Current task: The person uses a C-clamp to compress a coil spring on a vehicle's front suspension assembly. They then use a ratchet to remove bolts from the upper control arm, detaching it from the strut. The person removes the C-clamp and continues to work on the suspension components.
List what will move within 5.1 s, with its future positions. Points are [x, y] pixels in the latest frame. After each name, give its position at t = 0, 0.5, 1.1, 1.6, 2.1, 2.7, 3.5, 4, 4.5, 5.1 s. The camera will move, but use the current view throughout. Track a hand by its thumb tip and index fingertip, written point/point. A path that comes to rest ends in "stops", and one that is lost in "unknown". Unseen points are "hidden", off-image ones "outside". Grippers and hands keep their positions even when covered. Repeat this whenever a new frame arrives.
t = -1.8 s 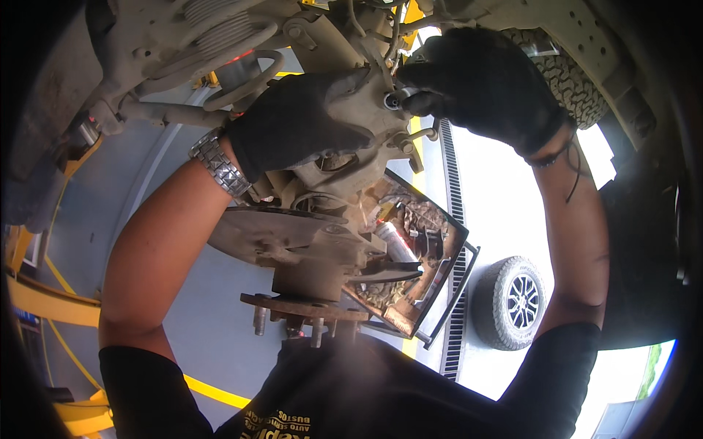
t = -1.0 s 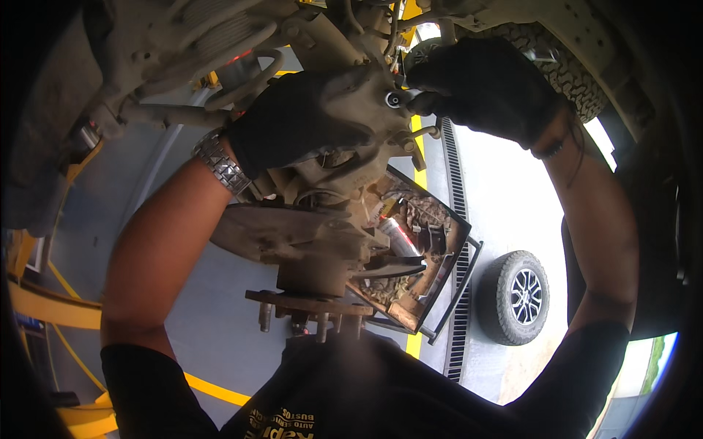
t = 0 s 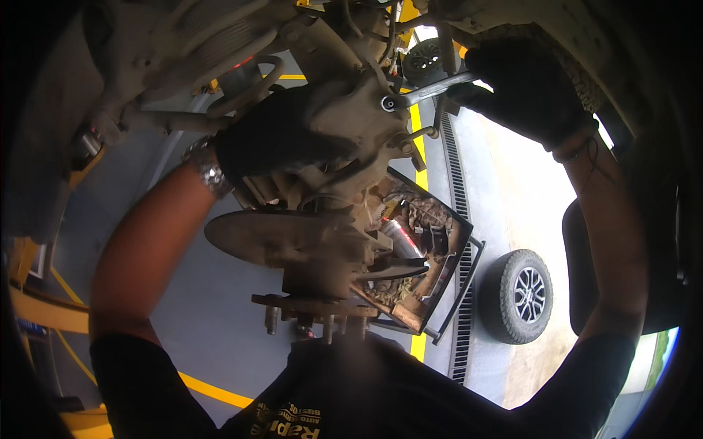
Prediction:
silver ratchet wrench: [437, 88] [447, 115] [457, 127] [438, 130] [443, 127] [436, 130] [424, 159] [422, 158] [441, 286] hidden
dusty metal steering knuckle: [349, 134] [363, 141] [360, 132] [356, 135] [359, 136] [342, 142] [338, 143] [349, 140] [329, 138] [358, 115]
left hand: [354, 156]/[345, 92] [356, 161]/[347, 94] [352, 157]/[345, 88] [347, 157]/[344, 89] [345, 162]/[346, 94] [332, 172]/[328, 100] [327, 172]/[327, 103] [343, 165]/[341, 96] [299, 148]/[305, 79] [341, 166]/[335, 79]
right hand: [457, 97]/[468, 69] [459, 127]/[484, 101] [480, 161]/[467, 144] [461, 151]/[466, 152] [476, 153]/[466, 145] [485, 155]/[502, 164] [456, 211]/[449, 208] [438, 209]/[422, 206] [449, 271]/[447, 267] [422, 156]/[439, 114]

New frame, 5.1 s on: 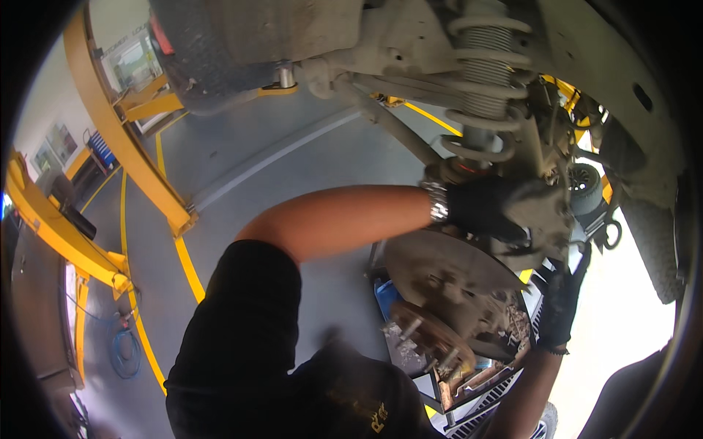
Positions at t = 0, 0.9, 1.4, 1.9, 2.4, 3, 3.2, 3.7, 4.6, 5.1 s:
dusty metal steering knuckle: [540, 217] [577, 254] [591, 265] [586, 268] [536, 235] [535, 221] [546, 227] [543, 227] [535, 219] [515, 213]
left hand: [521, 248]/[540, 182] [304, 201]/[300, 197] [351, 292]/[350, 286] [414, 284]/[414, 276] [405, 234]/[402, 231] [543, 187]/[550, 174] [558, 195]/[561, 181] [555, 187]/[555, 180] [525, 202]/[529, 183] [502, 193]/[502, 182]
right hand: [562, 269]/[581, 244] [595, 273]/[609, 248] [604, 289]/[615, 266] [598, 285]/[607, 255] [561, 255]/[569, 243] [543, 233]/[580, 226] [544, 235]/[576, 228] [549, 229]/[578, 228] [558, 223]/[576, 221] [534, 232]/[545, 196]

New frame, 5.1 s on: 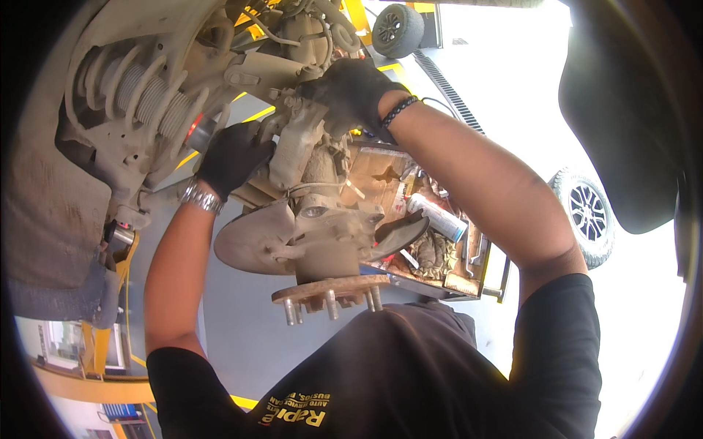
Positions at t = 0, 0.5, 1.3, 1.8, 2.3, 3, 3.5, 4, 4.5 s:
dusty metal steering knuckle: [297, 137] [303, 137] [296, 143] [315, 141] [315, 141] [318, 151] [301, 123] [285, 129] [289, 143]
left hand: [271, 140]/[265, 133] [273, 134]/[274, 124] [272, 142]/[276, 124] [241, 173]/[238, 150] [240, 330]/[233, 318] [260, 287]/[262, 289] [250, 288]/[251, 285] [222, 212]/[206, 180] [260, 141]/[263, 117]
right hand: [333, 124]/[311, 91] [321, 131]/[310, 94] [324, 149]/[329, 128] [323, 88]/[319, 63] [432, 125]/[430, 118] [301, 134]/[298, 102] [310, 123]/[294, 69] [312, 138]/[253, 87] [306, 140]/[253, 107]

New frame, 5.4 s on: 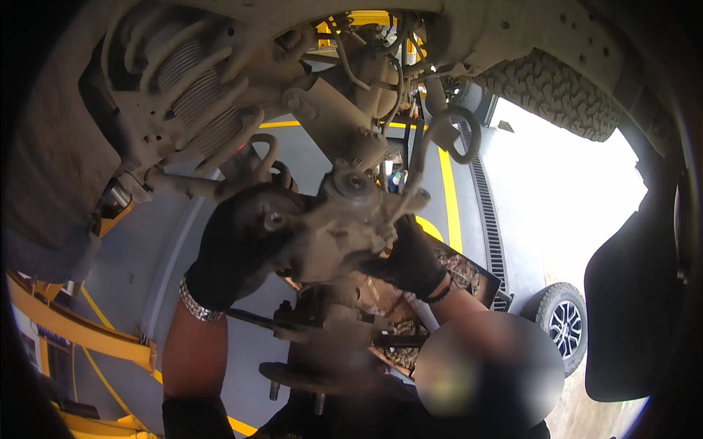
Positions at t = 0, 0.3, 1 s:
dusty metal steering knuckle: [335, 228] [349, 234] [342, 228]
left hand: [304, 234]/[294, 212] [334, 270]/[327, 185] [337, 257]/[341, 213]
right hand: [351, 269]/[364, 219] [353, 276]/[354, 232] [372, 261]/[372, 222]

